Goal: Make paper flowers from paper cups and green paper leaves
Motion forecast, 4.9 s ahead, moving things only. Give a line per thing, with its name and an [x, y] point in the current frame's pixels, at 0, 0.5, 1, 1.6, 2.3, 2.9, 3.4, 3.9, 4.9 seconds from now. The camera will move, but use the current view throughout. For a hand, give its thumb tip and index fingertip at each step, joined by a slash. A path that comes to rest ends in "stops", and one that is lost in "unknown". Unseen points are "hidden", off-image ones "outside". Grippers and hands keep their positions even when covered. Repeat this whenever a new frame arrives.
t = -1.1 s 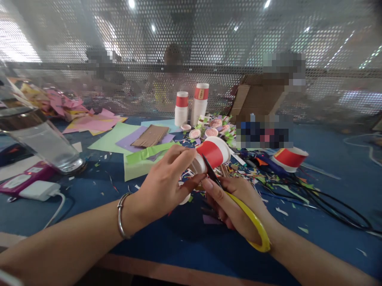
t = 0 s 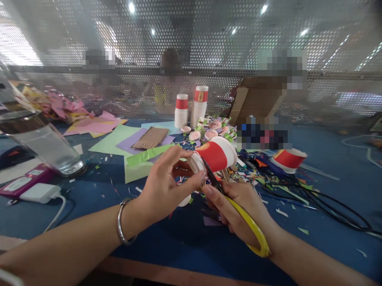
yellow-handled scissors: [233, 203] [233, 204] [233, 203] [236, 206] [251, 192] [233, 210] [229, 221] [229, 224] [229, 224]
red and white paper cup: [215, 156] [215, 156] [214, 156] [216, 155] [231, 168] [231, 168] [231, 168] [236, 170] [299, 138]
white paper cup bottom: hidden hidden hidden hidden [190, 157] [174, 150] [178, 153] [183, 157] [184, 158]
left hand: [206, 174]/[196, 161] [203, 177]/[200, 162] [204, 177]/[196, 163] [208, 179]/[196, 162] [198, 165]/[187, 150] [174, 152]/[174, 140] [178, 153]/[180, 141] [181, 154]/[186, 144] [182, 155]/[188, 144]
right hand: [198, 185]/[213, 210] [197, 186]/[212, 209] [197, 183]/[214, 210] [197, 185]/[216, 209] [216, 166]/[227, 188] [215, 196]/[225, 190] [226, 204]/[224, 193] [234, 174]/[226, 163] [311, 131]/[319, 134]

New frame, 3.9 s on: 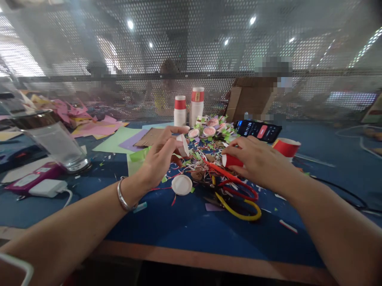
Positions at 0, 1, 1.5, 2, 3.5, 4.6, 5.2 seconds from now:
yellow-handled scissors: [230, 205] [230, 205] [230, 205] [230, 205] [233, 192] [228, 166] [226, 169]
red and white paper cup: [233, 160] [291, 127] [299, 129] [286, 148] stops
white paper cup bottom: [183, 145] [183, 146] [183, 146] [185, 147] [180, 138] [194, 148] [199, 154]
left hand: [181, 142]/[185, 134] [182, 143]/[187, 134] [182, 143]/[188, 134] [180, 140]/[186, 135] [188, 148]/[180, 129] [199, 160]/[189, 139] [203, 165]/[194, 144]
right hand: [232, 164]/[224, 154] [299, 119]/[308, 123] [305, 125]/[312, 124] [287, 135]/[296, 138] [232, 187]/[222, 177] [209, 167]/[219, 150] [211, 166]/[218, 161]

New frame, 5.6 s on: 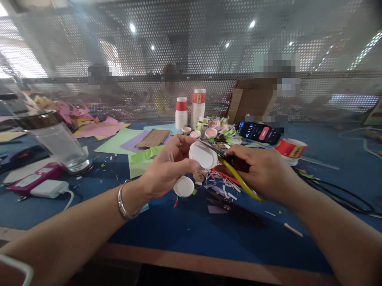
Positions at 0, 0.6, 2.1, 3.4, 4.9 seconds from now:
left hand: [205, 164]/[196, 145] [201, 162]/[196, 147] [196, 159]/[192, 151] [191, 158]/[190, 151] [209, 163]/[207, 157]
right hand: [217, 165]/[226, 167] [220, 165]/[229, 168] [230, 165]/[229, 166] [226, 165]/[228, 169] [222, 167]/[225, 171]

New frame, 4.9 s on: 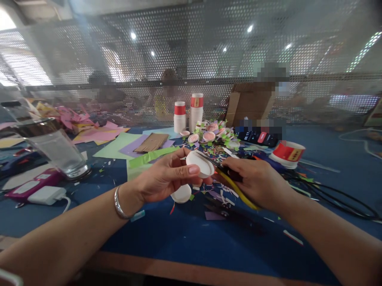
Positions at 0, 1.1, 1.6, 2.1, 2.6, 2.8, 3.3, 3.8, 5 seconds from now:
yellow-handled scissors: [229, 180] [230, 185] [228, 182] [229, 183] [230, 183] [230, 184] [229, 183] [231, 181] [228, 198]
white paper cup bottom: [200, 164] [200, 171] [198, 166] [199, 167] [200, 168] [200, 169] [199, 169] [202, 171] [185, 167]
left hand: [202, 169]/[202, 162] [194, 172]/[200, 167] [199, 168]/[204, 163] [205, 175]/[198, 163] [203, 176]/[204, 167] [200, 175]/[201, 167] [199, 173]/[203, 169] [207, 179]/[206, 166] [193, 182]/[186, 156]
right hand: [218, 171]/[222, 175] [220, 176]/[215, 175] [222, 176]/[219, 177] [219, 174]/[220, 178] [223, 175]/[222, 179] [222, 175]/[220, 177] [223, 174]/[220, 177] [221, 171]/[222, 177] [219, 191]/[219, 184]

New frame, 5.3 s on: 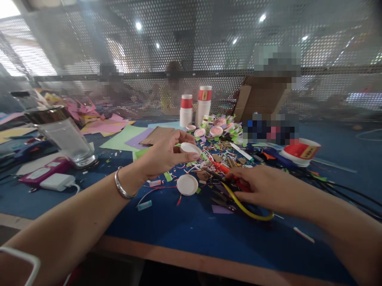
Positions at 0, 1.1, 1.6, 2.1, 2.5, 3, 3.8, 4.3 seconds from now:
white paper cup bottom: [190, 149] [187, 147] [185, 145] [188, 148] [194, 160] [199, 161] [208, 163] [193, 146]
white paper cup bottom: [187, 184] [195, 171] [191, 197] [194, 187] [206, 162] [202, 162] [208, 160] [191, 147]
left hand: [200, 158]/[193, 143] [196, 160]/[192, 136] [192, 156]/[191, 136] [196, 154]/[189, 135] [203, 151]/[201, 145] [198, 166]/[209, 144] [206, 167]/[208, 170] [193, 147]/[191, 143]
right hand: [235, 190]/[228, 180] [208, 172]/[206, 175] [203, 197]/[200, 195] [207, 197]/[203, 202] [216, 174]/[212, 174] [216, 168]/[212, 166] [220, 163]/[218, 161] [234, 149]/[233, 150]

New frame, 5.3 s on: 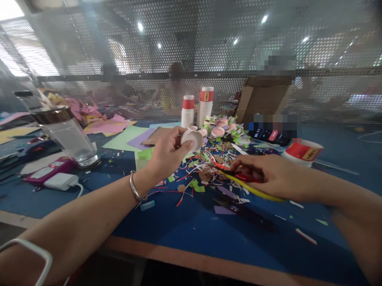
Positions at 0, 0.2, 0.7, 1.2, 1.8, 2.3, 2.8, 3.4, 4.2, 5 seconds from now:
yellow-handled scissors: [251, 188] [250, 175] [249, 182] [240, 173] hidden hidden hidden hidden hidden hidden
white paper cup bottom: [192, 141] [192, 142] [198, 149] [195, 149] [194, 147] [196, 156] [198, 158] [203, 162] hidden [208, 166]
white paper cup bottom: [191, 141] [192, 143] [197, 150] [194, 150] [194, 145] [196, 154] [197, 157] [202, 162] hidden [207, 163]
black scissors: [244, 212] [244, 212] [244, 212] [239, 208] [237, 179] [226, 171] [227, 171] [224, 177] [219, 178] [236, 157]
left hand: [195, 142]/[192, 137] [194, 145]/[193, 138] [201, 152]/[196, 147] [199, 152]/[190, 149] [198, 149]/[188, 149] [198, 161]/[200, 146] [203, 164]/[208, 156] [203, 163]/[210, 159] [203, 155]/[208, 159] [198, 164]/[222, 142]
right hand: [238, 180]/[233, 174] [249, 170]/[241, 165] [249, 177]/[242, 170] [237, 213]/[241, 211] [232, 176]/[239, 180] [217, 166]/[222, 171] [223, 159]/[219, 183] [217, 167]/[227, 192] [212, 177]/[226, 195] [217, 169]/[222, 169]

